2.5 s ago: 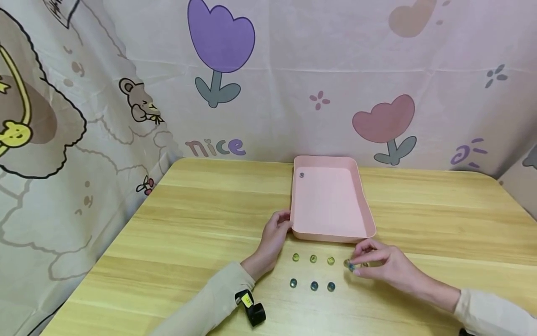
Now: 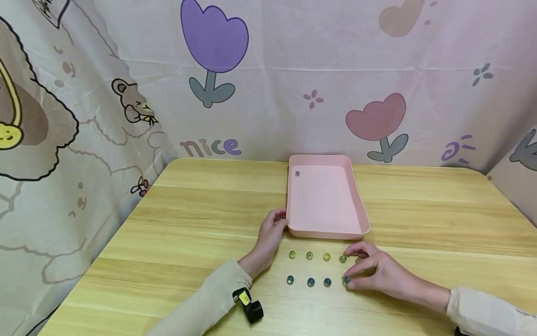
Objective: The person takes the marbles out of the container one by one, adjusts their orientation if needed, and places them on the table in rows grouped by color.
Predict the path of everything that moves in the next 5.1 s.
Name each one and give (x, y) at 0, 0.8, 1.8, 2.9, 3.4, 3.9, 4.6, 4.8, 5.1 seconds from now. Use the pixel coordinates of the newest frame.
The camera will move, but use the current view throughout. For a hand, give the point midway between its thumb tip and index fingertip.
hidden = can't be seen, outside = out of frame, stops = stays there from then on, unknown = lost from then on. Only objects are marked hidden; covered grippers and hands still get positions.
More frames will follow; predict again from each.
right hand: (344, 286) (342, 288) (343, 290) (342, 289) (342, 288) (342, 287) (345, 285) (349, 278) (359, 269)

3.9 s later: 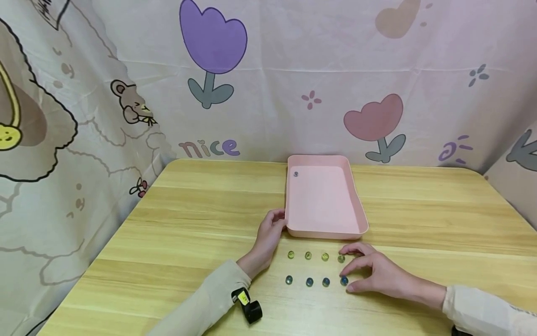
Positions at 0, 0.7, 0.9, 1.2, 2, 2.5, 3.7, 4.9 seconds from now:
right hand: (341, 286) (343, 284) (348, 277) (357, 268) (342, 206) (319, 171) (294, 164) (290, 176)

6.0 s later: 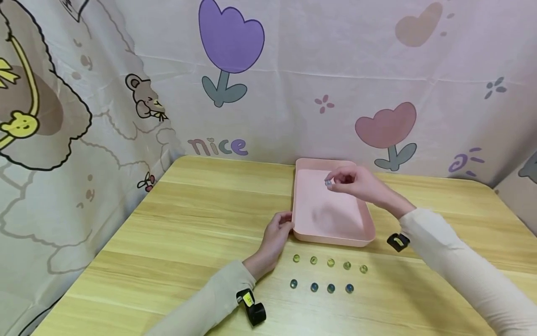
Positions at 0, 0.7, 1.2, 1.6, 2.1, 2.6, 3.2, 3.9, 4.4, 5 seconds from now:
blue glass marble: (328, 183) (347, 221) (353, 249) (356, 254) (357, 260) (357, 261) (360, 259) (373, 278) (374, 290) (369, 290)
right hand: (324, 186) (344, 225) (347, 253) (350, 260) (352, 265) (352, 266) (354, 264) (369, 283) (371, 297) (363, 295)

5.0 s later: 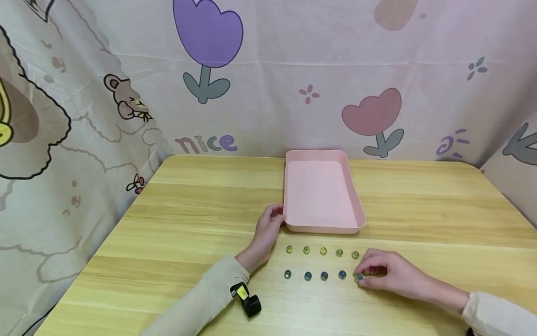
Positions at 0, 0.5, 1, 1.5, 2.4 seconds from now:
right hand: (353, 283) (354, 282) (354, 282) (356, 281) (364, 270)

